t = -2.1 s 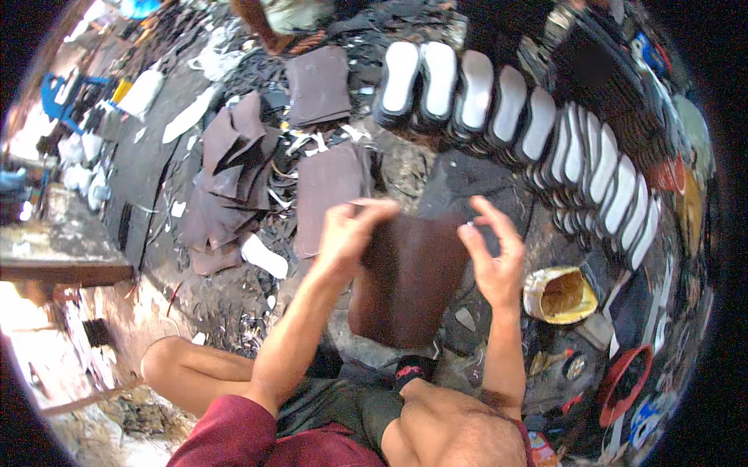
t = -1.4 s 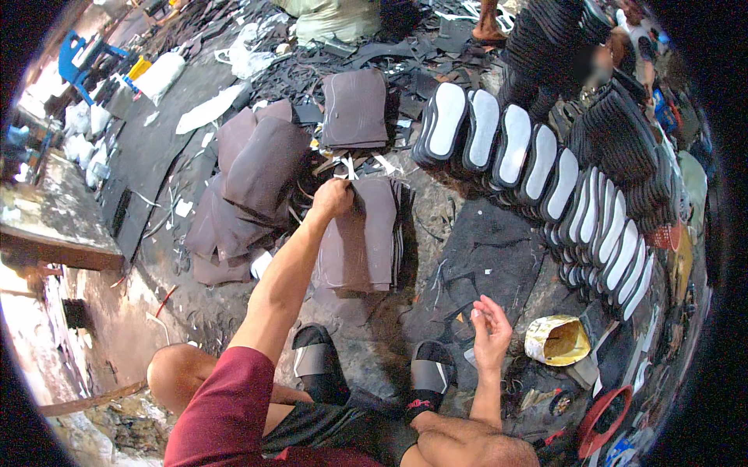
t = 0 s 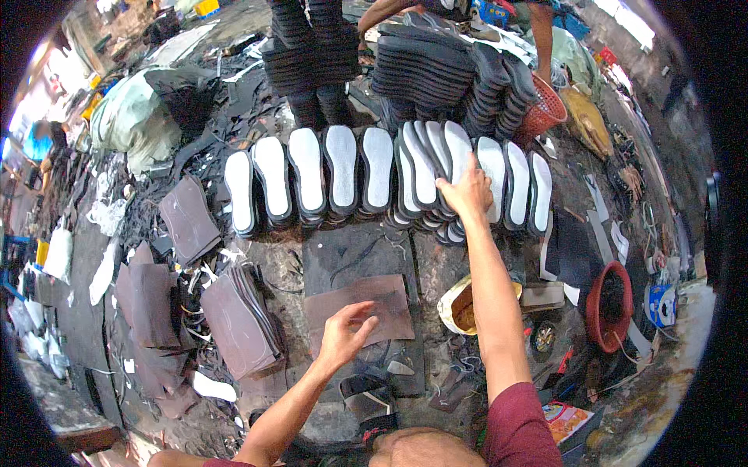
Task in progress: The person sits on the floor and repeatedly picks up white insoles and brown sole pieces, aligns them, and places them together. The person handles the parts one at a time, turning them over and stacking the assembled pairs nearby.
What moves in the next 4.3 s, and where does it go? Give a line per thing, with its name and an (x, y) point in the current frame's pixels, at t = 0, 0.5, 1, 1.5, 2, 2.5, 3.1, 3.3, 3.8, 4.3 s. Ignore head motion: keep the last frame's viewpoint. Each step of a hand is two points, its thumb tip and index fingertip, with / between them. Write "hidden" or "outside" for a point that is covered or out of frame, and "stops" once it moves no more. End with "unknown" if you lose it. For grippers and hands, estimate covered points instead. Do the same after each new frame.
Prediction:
black sole with white insole: hidden hidden hidden hidden hidden hidden hidden hidden (412, 152) (336, 205)
black sole with white insole: hidden hidden hidden hidden hidden hidden hidden hidden (417, 150) (352, 193)
black sole with white insole: (418, 163) (421, 153) (421, 152) (389, 148) (367, 162) (367, 158) (353, 163) (436, 154) (449, 158) (452, 173)
bunch of black and white soles: (458, 154) (456, 154) (471, 145) (455, 146) (451, 149) (451, 149) (451, 149) hidden hidden hidden
left hand: (375, 321)/(370, 304) (433, 188)/(414, 170) (457, 184)/(437, 170) (381, 169)/(376, 158) (377, 196)/(370, 174) (383, 193)/(364, 181) (365, 194)/(348, 177) (415, 196)/(405, 179) (416, 174)/(394, 168) (358, 252)/(330, 225)
right hand: (441, 180)/(474, 153) (444, 188)/(474, 159) (464, 174)/(484, 156) (438, 183)/(462, 159) (436, 191)/(426, 159) (421, 199)/(413, 172) (413, 200)/(417, 170) (435, 169)/(448, 150) (440, 186)/(451, 167) (348, 240)/(372, 196)

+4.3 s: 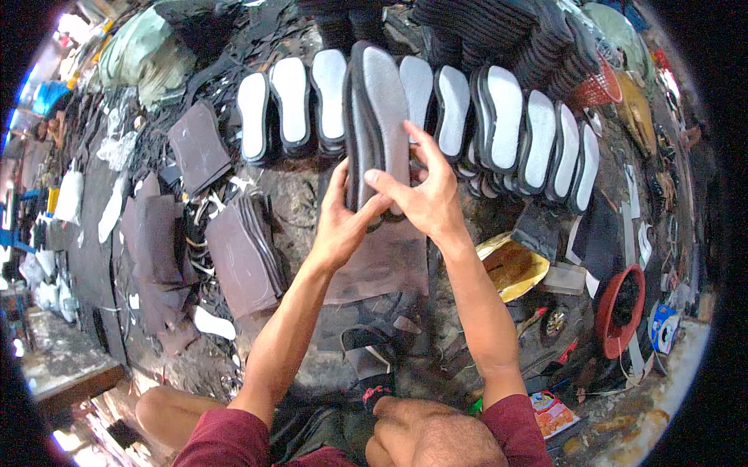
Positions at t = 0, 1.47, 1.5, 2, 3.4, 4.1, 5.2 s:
black sole with white insole: (365, 134) (304, 276) (316, 276) (338, 325) (334, 350) (342, 349) (477, 234)
black sole with white insole: (387, 123) (253, 269) stops
left hand: (385, 192)/(356, 157) (296, 296)/(248, 283) (297, 299)/(239, 286) (356, 311)/(341, 269) (347, 328)/(342, 289) (330, 290)/(337, 275) (338, 267)/(312, 255)
right hand: (374, 178)/(409, 131) (384, 290)/(397, 259) (392, 287)/(402, 258) (354, 284)/(349, 258) (352, 283)/(369, 259) (353, 292)/(354, 271) (508, 266)/(540, 250)

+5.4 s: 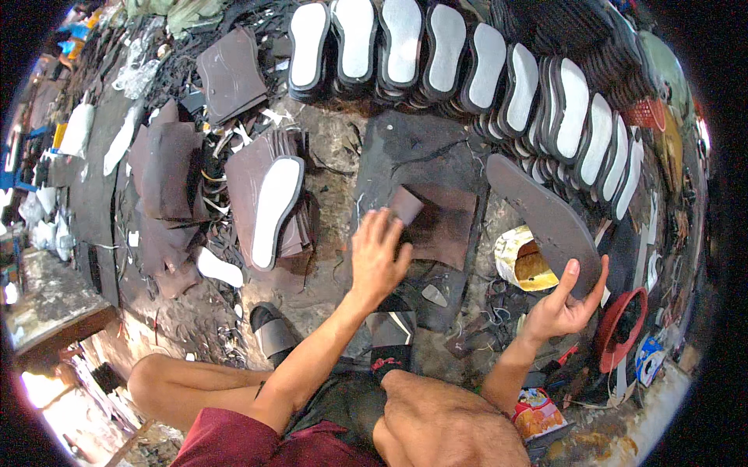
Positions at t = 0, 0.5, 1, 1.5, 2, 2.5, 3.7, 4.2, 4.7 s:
brown sheet: (430, 224) (408, 237) (408, 237) (408, 237) (417, 232) (461, 190) (370, 233) (419, 271) (419, 271)
black sole with white insole: (546, 222) (439, 208) (414, 205) (413, 204) (427, 205) hidden (377, 233) (411, 249) (411, 249)
black sole with white insole: (276, 211) (276, 211) (276, 211) (276, 211) (276, 211) (276, 211) (276, 211) (307, 186) (413, 210)
left hand: (403, 244)/(393, 217) (369, 212)/(341, 193) (362, 207)/(351, 200) (363, 208)/(352, 200) (374, 209)/(387, 182) (414, 294)/(408, 237) (357, 276)/(338, 227) (311, 234)/(284, 203) (291, 261)/(315, 224)
right hand: (577, 263)/(602, 256) (495, 223)/(510, 206) (461, 216)/(474, 201) (461, 213)/(474, 199) (459, 219)/(478, 209) (448, 219)/(458, 211) (446, 240)/(469, 207) (441, 238)/(464, 195) (501, 177)/(510, 140)

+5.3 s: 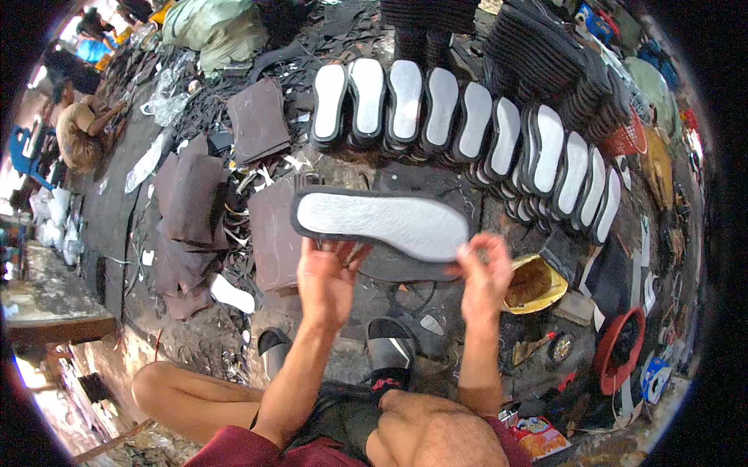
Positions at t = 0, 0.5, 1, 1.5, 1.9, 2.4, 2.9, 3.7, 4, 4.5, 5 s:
brown sheet: (409, 259) (409, 259) (409, 259) (409, 259) (409, 259) (409, 259) (409, 259) (409, 259) (409, 259) (409, 259) (424, 204)
black sole with white insole: (407, 270) (407, 270) (407, 270) (407, 270) (407, 270) (407, 270) (407, 270) (407, 270) (407, 270) (407, 270) (416, 242)
black sole with white insole: (382, 224) (391, 295) (381, 311) (385, 319) (383, 322) (391, 320) (393, 316) (415, 242) (418, 230) (415, 238) (415, 238)
left hand: (334, 239)/(318, 215) (398, 290)/(379, 241) (387, 302)/(375, 259) (393, 314)/(384, 267) (389, 316)/(382, 272) (395, 313)/(390, 270) (398, 303)/(392, 268) (348, 223)/(337, 204) (371, 224)/(366, 214) (369, 231)/(364, 221) (372, 231)/(366, 219)
right hand: (465, 247)/(472, 242) (412, 262)/(423, 245) (412, 281)/(425, 257) (411, 273)/(421, 264) (410, 254)/(417, 238) (414, 264)/(414, 248) (427, 261)/(422, 242) (462, 245)/(480, 226) (469, 231)/(474, 221) (463, 244)/(469, 237) (461, 243)/(478, 238)

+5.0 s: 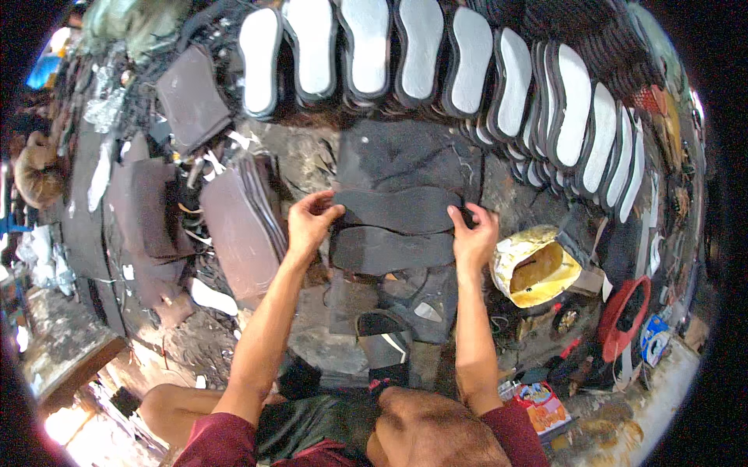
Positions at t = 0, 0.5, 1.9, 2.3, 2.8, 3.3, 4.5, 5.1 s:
brown sheet: (394, 230) (318, 351) outside (320, 441) (172, 276) (131, 243) stops
brown sheet with chalk outlines: (238, 230) (238, 230) (238, 230) (238, 230) (238, 230) (238, 230) (236, 264) (213, 262)
brown sheet: hidden hidden hidden hidden hidden hidden (248, 306) (323, 280)
black sole with white insole: (393, 250) (321, 375) hidden hidden hidden hidden hidden hidden
black sole with white insole: (397, 210) (375, 219) hidden hidden hidden hidden hidden hidden
left hand: (343, 208)/(335, 192) (287, 177)/(310, 180) (326, 386)/(310, 316) (317, 363)/(331, 320) (119, 283)/(131, 269) (213, 198)/(205, 180) (208, 262)/(192, 261) (170, 226)/(171, 208)
right hand: (454, 210)/(476, 203) (425, 276)/(435, 266) (366, 360)/(377, 322) (360, 342)/(354, 305) (430, 235)/(448, 191) (372, 291)/(373, 271) (280, 261)/(283, 266) (377, 248)/(378, 232)

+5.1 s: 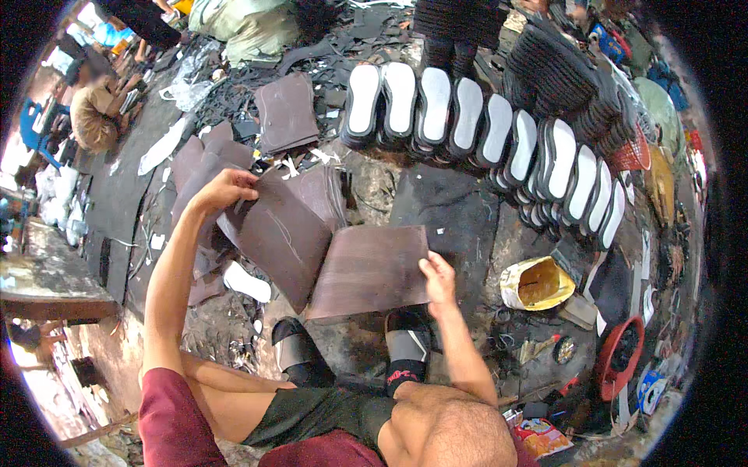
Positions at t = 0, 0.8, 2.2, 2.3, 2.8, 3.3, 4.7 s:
brown sheet with chalk outlines: (278, 237) (316, 220) stops
brown sheet: (372, 271) (441, 258) (446, 252) (443, 240) (451, 240) stops
black sole with white insole: (561, 159) (561, 156) (560, 241) (554, 236) (444, 260) (464, 272) (430, 276)
left hand: (250, 195)/(254, 183) (367, 194)/(368, 165) (420, 242)/(421, 237) (422, 228)/(421, 225) (396, 251)/(393, 245) (414, 268)/(388, 220) (386, 273)/(377, 263)
right hand: (415, 258)/(416, 248) (544, 174)/(574, 160) (619, 279)/(621, 266) (612, 273)/(613, 261) (496, 265)/(498, 256) (517, 287)/(529, 294) (472, 285)/(478, 275)

